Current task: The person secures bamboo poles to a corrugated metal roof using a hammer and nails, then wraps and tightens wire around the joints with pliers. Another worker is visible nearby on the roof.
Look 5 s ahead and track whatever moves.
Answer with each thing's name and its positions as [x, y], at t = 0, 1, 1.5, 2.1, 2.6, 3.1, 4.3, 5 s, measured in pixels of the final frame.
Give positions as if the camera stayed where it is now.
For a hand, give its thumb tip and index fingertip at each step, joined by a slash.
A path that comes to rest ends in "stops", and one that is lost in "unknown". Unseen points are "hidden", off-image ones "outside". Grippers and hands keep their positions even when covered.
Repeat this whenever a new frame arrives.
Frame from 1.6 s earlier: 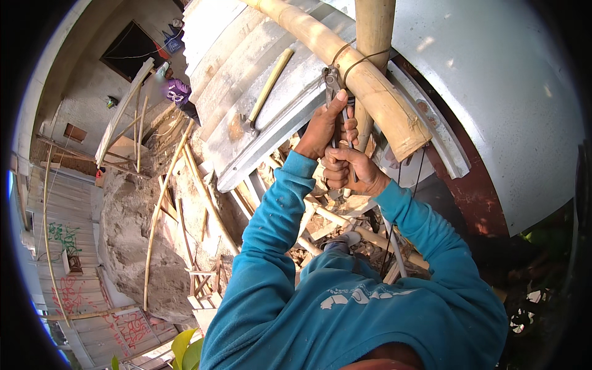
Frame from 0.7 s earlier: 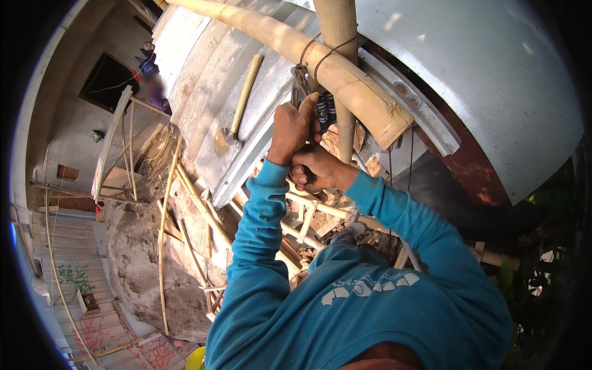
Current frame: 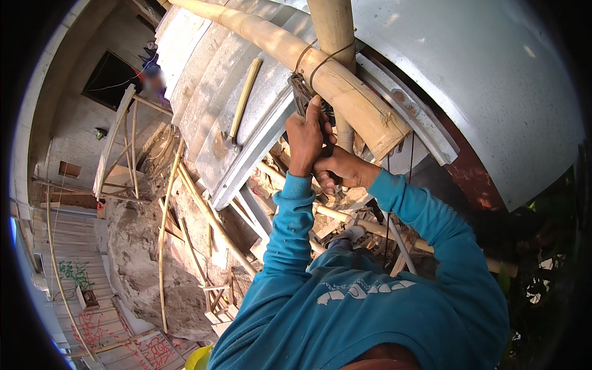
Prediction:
metal pincer pliers: [304, 102] [261, 96] [271, 84] [268, 90] [267, 92] [289, 117] [289, 116] [348, 205]
left hand: [316, 95]/[323, 121] [278, 103]/[262, 123] [412, 176]/[416, 118] [391, 136]/[403, 126] [395, 137]/[405, 127] [402, 144]/[410, 135] [402, 137]/[405, 124] [425, 154]/[418, 116]
right hand: [309, 168]/[314, 169] [242, 148]/[252, 137] [250, 160]/[258, 148] [259, 161]/[260, 146] [272, 158]/[268, 148] [295, 158]/[285, 154] [279, 149]/[283, 136] [347, 225]/[346, 216]

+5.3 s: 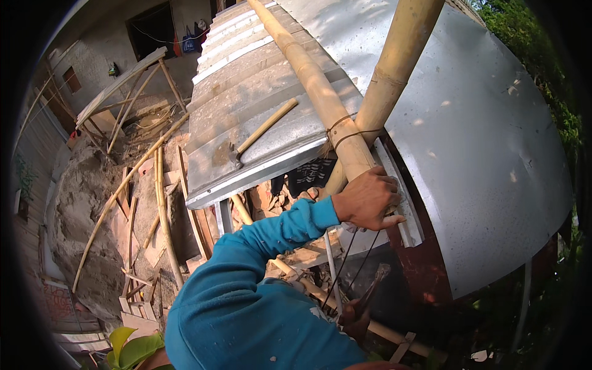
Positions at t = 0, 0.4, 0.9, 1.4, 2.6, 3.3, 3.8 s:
metal pincer pliers: [369, 291] [445, 242] [433, 221] [436, 219] [427, 219] [388, 194] [382, 176]
left hand: [399, 221]/[388, 207] [394, 221]/[388, 210] [369, 188]/[377, 179] [245, 150]/[237, 143] [290, 122]/[278, 107] [406, 74]/[386, 53] [389, 61]/[376, 52]
right hand: [350, 303]/[353, 300] [411, 236]/[412, 229] [397, 213]/[400, 206] [396, 209]/[398, 207] [387, 210]/[384, 204] [377, 205]/[375, 199] [359, 203]/[383, 201]

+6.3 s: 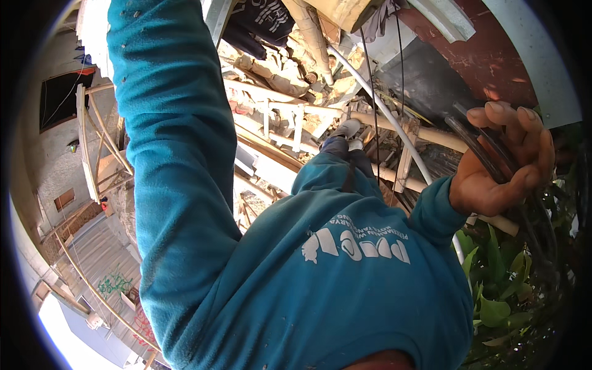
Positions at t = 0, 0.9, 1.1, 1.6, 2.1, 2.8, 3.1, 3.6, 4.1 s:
metal pincer pliers: [518, 190] outside outside [256, 34] [300, 39] [221, 12] [246, 30] [314, 30] [353, 30]
right hand: [529, 171]/[512, 106] outside outside [299, 13]/outside outside outside [293, 1]/outside outside outside

